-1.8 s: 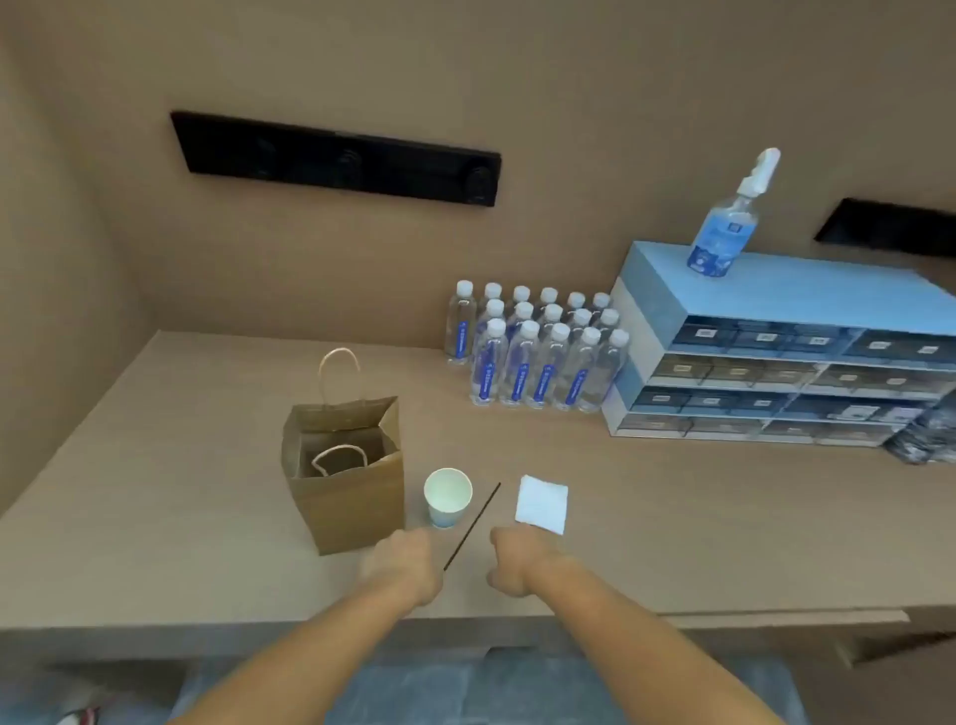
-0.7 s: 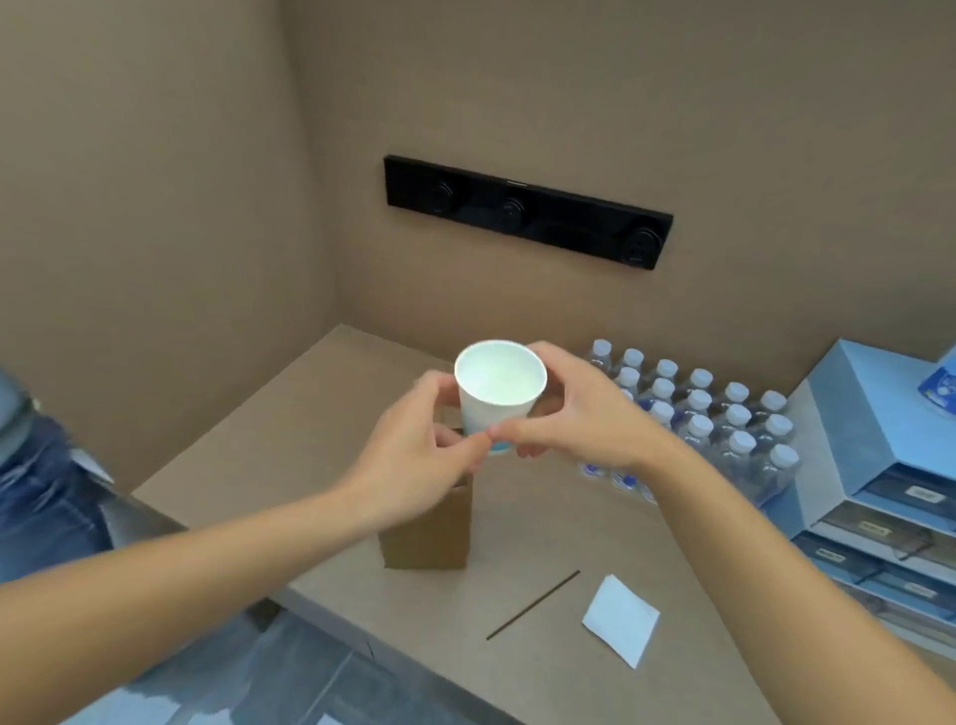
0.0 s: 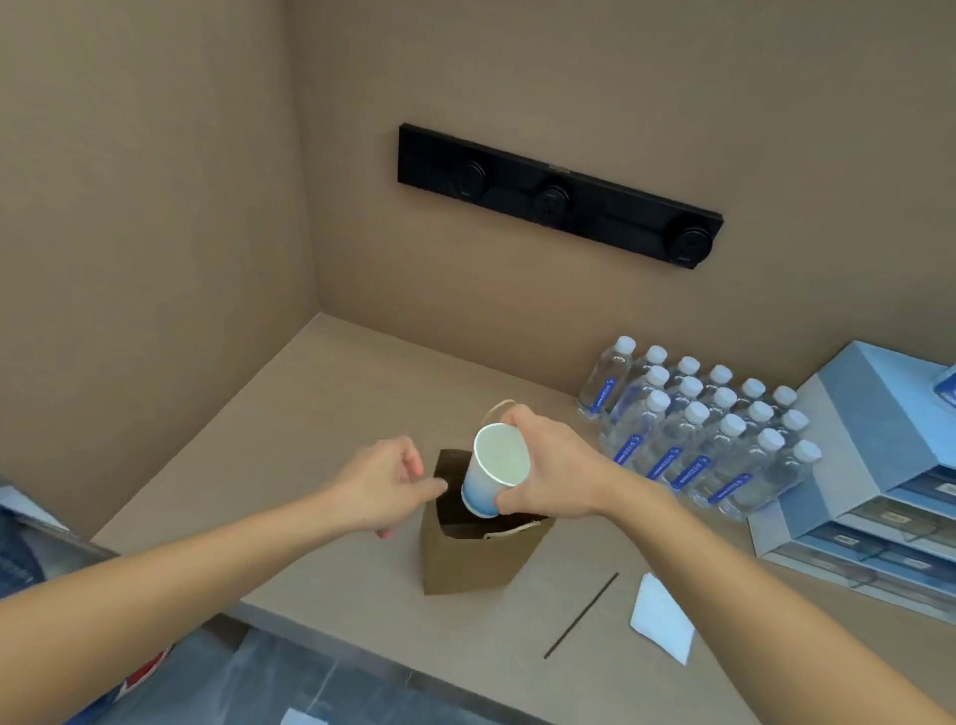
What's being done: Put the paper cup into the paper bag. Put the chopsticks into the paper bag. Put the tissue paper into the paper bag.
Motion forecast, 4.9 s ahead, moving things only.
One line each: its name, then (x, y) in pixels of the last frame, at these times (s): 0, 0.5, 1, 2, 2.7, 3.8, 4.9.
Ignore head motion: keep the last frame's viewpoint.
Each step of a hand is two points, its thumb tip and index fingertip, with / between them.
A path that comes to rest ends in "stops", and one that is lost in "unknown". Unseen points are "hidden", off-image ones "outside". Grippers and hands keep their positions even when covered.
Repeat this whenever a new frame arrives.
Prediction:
white and blue paper cup: (494, 466) (460, 506) (465, 513) (473, 527) stops
thin dark chopsticks: (581, 614) (581, 614) (581, 614) (581, 614) (577, 622) (538, 501) (513, 546)
left hand: (444, 480)/(420, 475) (446, 502)/(449, 493) (455, 506)/(461, 498) (409, 500)/(397, 493) (402, 535)/(385, 498) (404, 528)/(384, 500) (407, 536)/(386, 497)
right hand: (494, 500)/(502, 442) (476, 525)/(484, 489) (478, 534)/(474, 535) (588, 582)/(587, 607) (591, 635)/(581, 635) (544, 503)/(543, 490) (658, 619)/(663, 600)

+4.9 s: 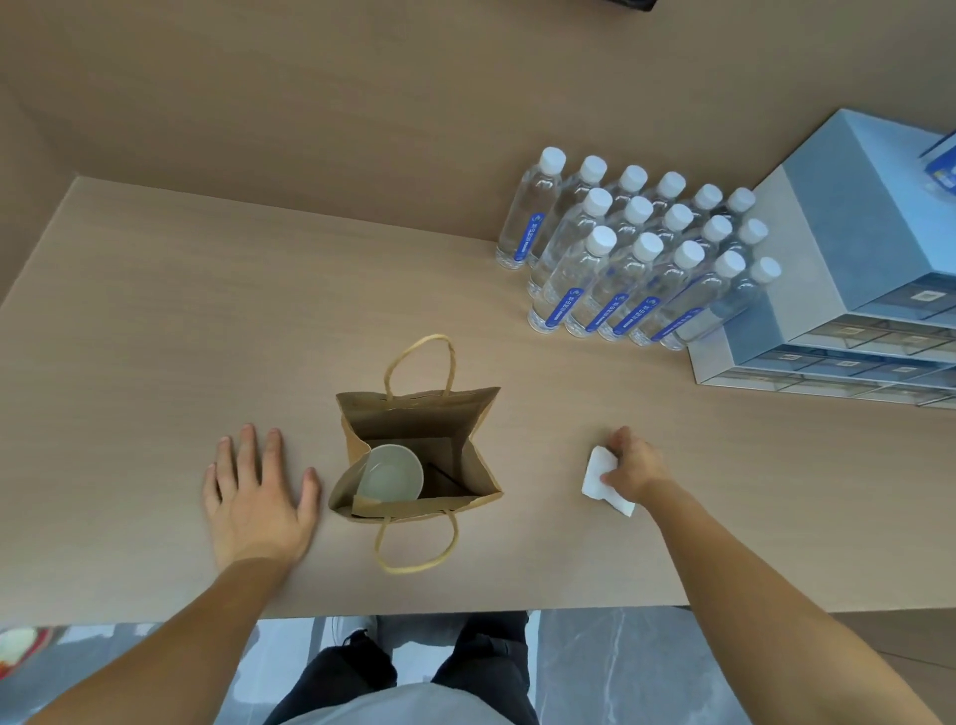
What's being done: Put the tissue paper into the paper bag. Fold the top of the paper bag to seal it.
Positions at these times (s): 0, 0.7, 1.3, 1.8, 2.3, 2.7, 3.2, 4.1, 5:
white tissue paper: (606, 480) (507, 450) (395, 442) (402, 467) (409, 494) hidden hidden hidden hidden
brown paper bag: (415, 457) (415, 457) (415, 457) (415, 457) (415, 457) (419, 469) (409, 485) (407, 499) (428, 500)
left hand: (312, 480)/(271, 437) (307, 472)/(270, 439) (305, 472)/(269, 438) (304, 476)/(271, 442) (302, 472)/(276, 441) (377, 511)/(384, 457) (352, 477)/(350, 480) (398, 477)/(407, 456) (435, 459)/(436, 459)
right hand: (608, 475)/(610, 452) (517, 412)/(514, 400) (428, 423)/(419, 425) (419, 437)/(405, 441) (548, 433)/(515, 428) (463, 509)/(464, 452) (470, 466)/(481, 443) (413, 476)/(409, 456) (460, 462)/(462, 462)

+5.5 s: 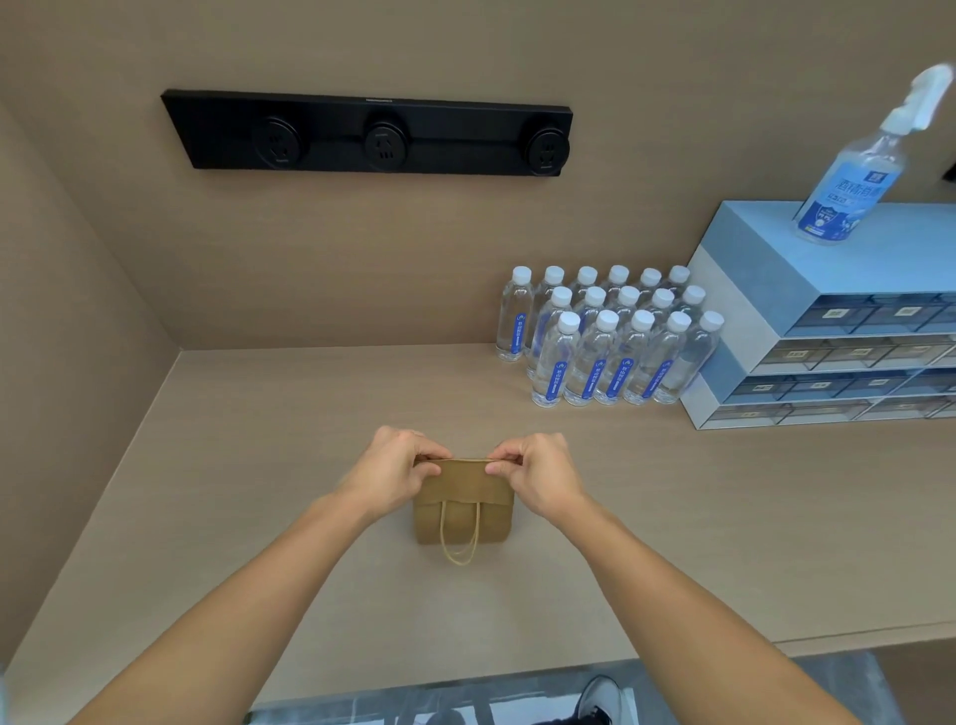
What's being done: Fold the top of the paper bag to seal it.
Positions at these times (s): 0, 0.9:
brown paper bag: (463, 502) (454, 480)
left hand: (435, 464)/(449, 456) (410, 445)/(419, 443)
right hand: (489, 465)/(486, 464) (499, 443)/(479, 439)

